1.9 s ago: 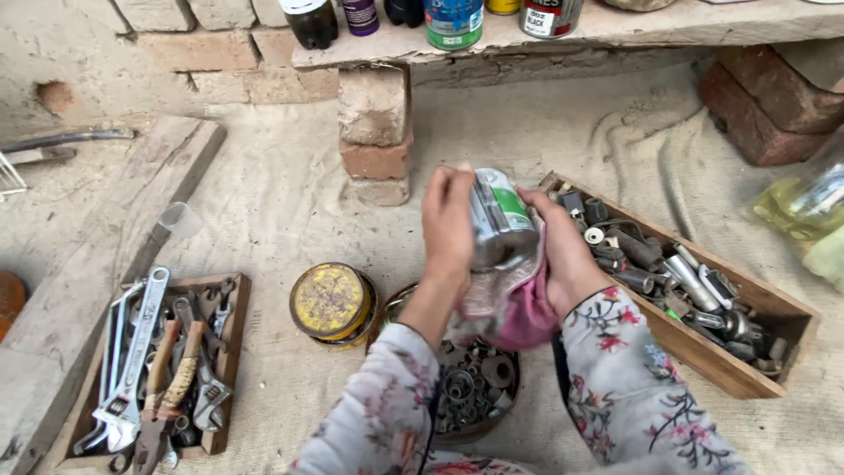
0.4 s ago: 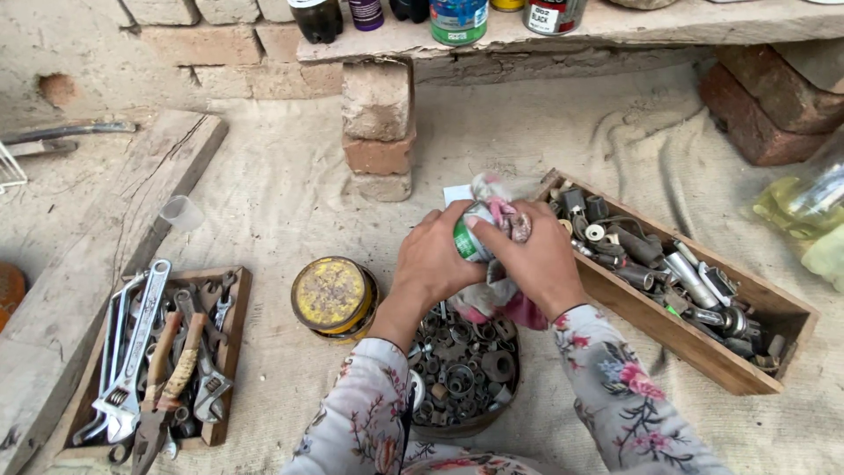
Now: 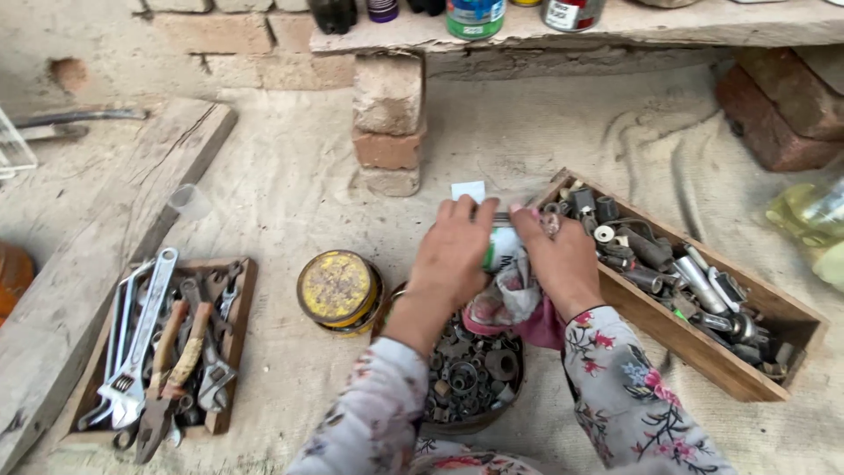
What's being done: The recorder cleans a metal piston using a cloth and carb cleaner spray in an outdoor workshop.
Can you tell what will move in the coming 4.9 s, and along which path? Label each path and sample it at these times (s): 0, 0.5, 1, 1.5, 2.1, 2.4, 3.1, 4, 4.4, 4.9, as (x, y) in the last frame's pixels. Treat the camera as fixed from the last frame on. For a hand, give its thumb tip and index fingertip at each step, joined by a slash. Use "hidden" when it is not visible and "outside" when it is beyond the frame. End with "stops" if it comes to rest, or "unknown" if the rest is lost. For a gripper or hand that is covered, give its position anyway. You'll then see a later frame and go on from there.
small silver paint tin with green and white label: (501, 243) (487, 244) (494, 241) (484, 237) (486, 232) (445, 221) (473, 246) (525, 227) (486, 225) (528, 198)
pink and grey cloth: (512, 301) (527, 289) (520, 303) (520, 291) (515, 287) (523, 281) (525, 262) (517, 310) (522, 292) (527, 295)
left hand: (473, 265)/(497, 203) (467, 200)/(484, 212) (476, 198)/(487, 202) (475, 192)/(466, 210) (484, 217)/(466, 205) (409, 197)/(435, 204) (462, 211)/(478, 232) (525, 204)/(507, 187) (460, 182)/(473, 217) (509, 156)/(490, 153)
right hand: (520, 208)/(528, 229) (519, 214)/(520, 219) (515, 202)/(494, 227) (497, 214)/(510, 225) (540, 194)/(516, 219) (570, 210)/(543, 217) (502, 220)/(501, 189) (536, 254)/(518, 245) (524, 209)/(528, 215) (495, 175)/(471, 169)

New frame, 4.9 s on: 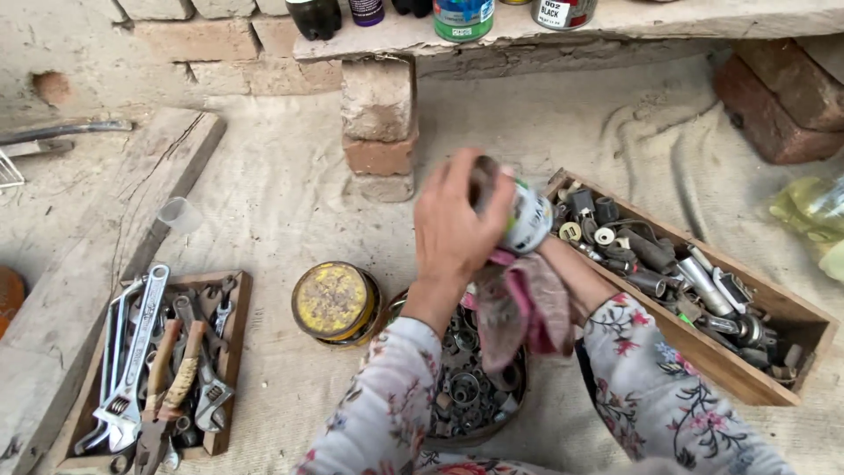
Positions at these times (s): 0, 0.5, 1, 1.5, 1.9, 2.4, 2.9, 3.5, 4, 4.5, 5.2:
small silver paint tin with green and white label: (517, 211) (474, 240) (475, 218) (439, 214) (433, 206) (494, 206) (474, 198) (459, 202) (455, 230) (451, 233) (450, 224)
pink and grey cloth: (521, 306) (525, 303) (513, 294) (517, 290) (528, 285) (528, 271) (496, 285) (496, 269) (492, 262) (476, 257) (480, 284)
left hand: (494, 168)/(475, 163) (463, 198)/(476, 238) (447, 180)/(419, 191) (404, 192)/(420, 202) (395, 195)/(453, 200) (460, 192)/(485, 216) (495, 192)/(451, 206) (477, 187)/(458, 208) (464, 203)/(435, 228) (445, 200)/(471, 217) (416, 193)/(453, 206)
right hand: (482, 182)/(457, 177) (515, 220)/(522, 225) (506, 211)/(494, 209) (516, 222)/(501, 244) (565, 221)/(541, 226) (564, 199)/(528, 200) (512, 200)/(520, 188) (507, 200)/(504, 183) (502, 214)/(498, 203) (479, 236)/(483, 195) (463, 242)/(473, 209)

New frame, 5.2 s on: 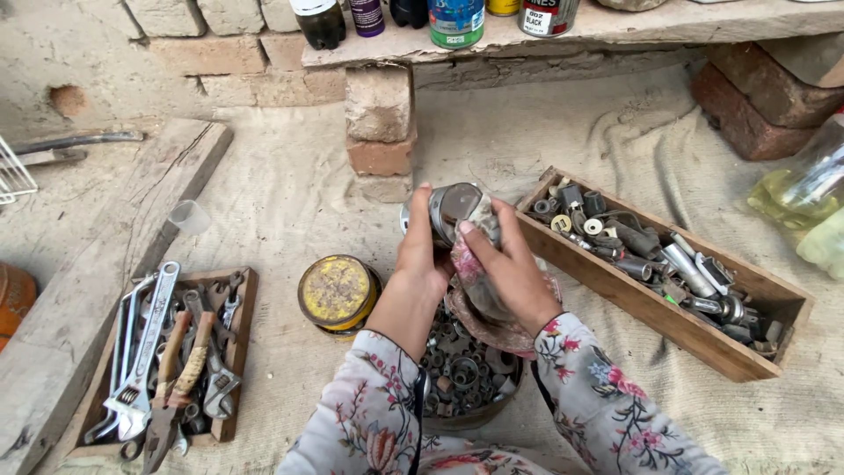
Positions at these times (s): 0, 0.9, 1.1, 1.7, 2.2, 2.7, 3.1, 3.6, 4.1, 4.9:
small silver paint tin with green and white label: (452, 214) (400, 229) (369, 204) (370, 23) (366, 1) outside outside stops
pink and grey cloth: (480, 280) (502, 331) (537, 283) stops
left hand: (421, 184)/(454, 199) (423, 219)/(371, 219) (406, 208)/(350, 178) (402, 51)/(352, 16) (389, 37)/(350, 14) (375, 50)/(354, 48) (363, 51)/(354, 41) (327, 54)/(309, 46) (320, 47)/(306, 32) (310, 50)/(310, 47)
right hand: (465, 224)/(474, 197) (439, 280)/(467, 241) (384, 272)/(418, 205) (387, 89)/(415, 46) (382, 59)/(412, 40) (385, 55)/(405, 42) (386, 68)/(396, 42) (371, 78)/(375, 45) (342, 84)/(333, 40) (353, 60)/(383, 47)

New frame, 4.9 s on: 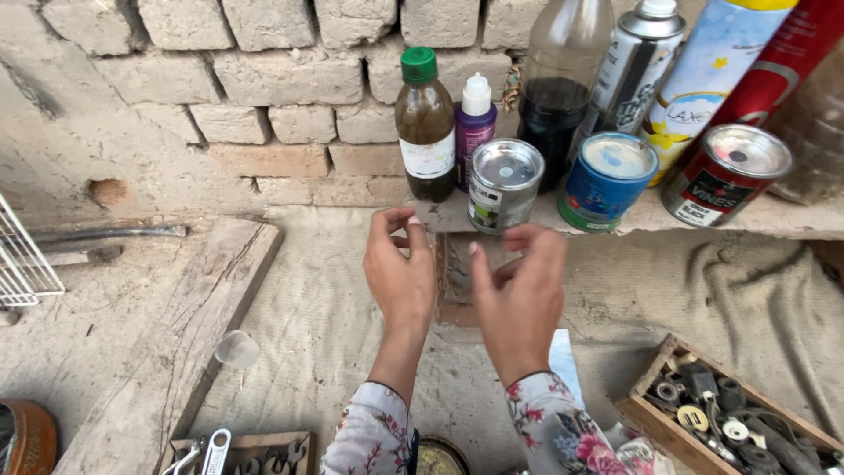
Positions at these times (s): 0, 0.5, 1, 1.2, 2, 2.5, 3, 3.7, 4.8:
small silver paint tin with green and white label: (504, 183) (509, 197) (476, 344) (458, 396) (425, 299) (407, 357) (407, 380) (419, 377) (419, 377)
purple bottle with white cap: (475, 124) (475, 124) (475, 124) (475, 124) (475, 124) (475, 124) (475, 124) (477, 143) (469, 177)
green-capped bottle with white label: (426, 128) (426, 128) (426, 128) (426, 128) (426, 128) (426, 128) (426, 128) (428, 135) (478, 116)
left hand: (415, 221)/(412, 212) (451, 256)/(455, 247) (502, 366)/(461, 288) (490, 420)/(455, 345) (476, 303)/(422, 257) (433, 375)/(387, 336) (430, 366)/(375, 323) (439, 207)/(403, 177) (439, 216)/(437, 195)
right hand: (475, 249)/(514, 234) (479, 232)/(547, 208) (461, 379)/(516, 340) (451, 426)/(497, 378) (505, 304)/(518, 276) (490, 277)/(492, 271) (488, 244)/(505, 221) (465, 197)/(496, 153) (455, 217)/(484, 201)

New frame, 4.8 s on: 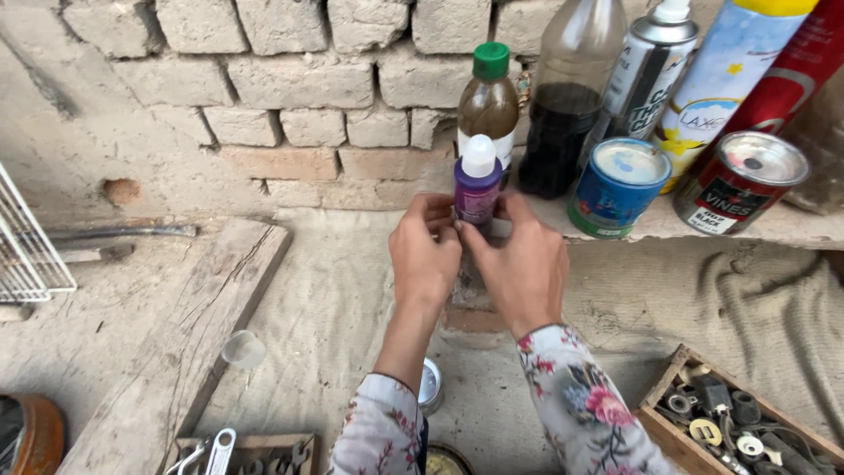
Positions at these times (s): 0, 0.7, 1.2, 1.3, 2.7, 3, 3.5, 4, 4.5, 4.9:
small silver paint tin with green and white label: (430, 385) (430, 385) (430, 385) (430, 385) (522, 277) (544, 220) (533, 191) (528, 190) (515, 188) (515, 188)
purple bottle with white cap: (477, 182) (444, 164) (442, 155) stops
left hand: (446, 222)/(445, 200) (459, 215)/(423, 185) (421, 241)/(383, 222) (398, 271)/(362, 258) (518, 323)/(490, 249) (551, 255)/(510, 191) (522, 229)/(491, 211) (505, 229)/(489, 211) (455, 211)/(414, 192) (473, 200)/(424, 159)
right hand: (463, 224)/(493, 207) (467, 220)/(470, 217) (472, 289)/(467, 274) (470, 304)/(469, 293) (514, 318)/(561, 281) (537, 262)/(582, 218) (535, 231)/(572, 216) (525, 233)/(558, 228) (506, 249)/(538, 248) (504, 251)/(525, 249)

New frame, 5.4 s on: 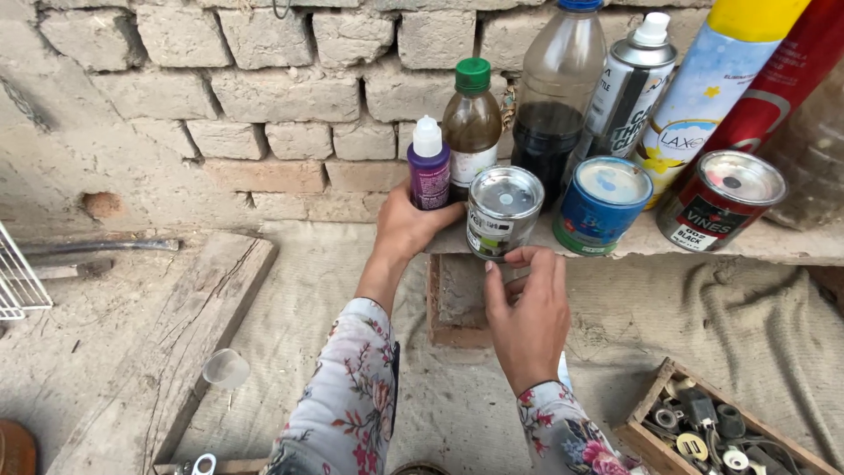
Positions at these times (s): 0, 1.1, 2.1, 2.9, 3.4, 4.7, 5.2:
pink and grey cloth: outside outside outside outside (491, 430) (484, 405) (484, 405)
clear plastic cap: (226, 368) (226, 368) (226, 368) (226, 368) (221, 348) (423, 420) (664, 376)
left hand: (462, 209)/(437, 186) (439, 311)/(387, 272) outside (373, 468)/(390, 467) (278, 357)/(247, 336) (404, 397)/(429, 413) (556, 327)/(556, 336)
right hand: (491, 265)/(515, 258) (530, 351)/(548, 338) outside outside/(498, 470) (476, 410)/(510, 395) (426, 454)/(446, 406) (622, 383)/(680, 321)

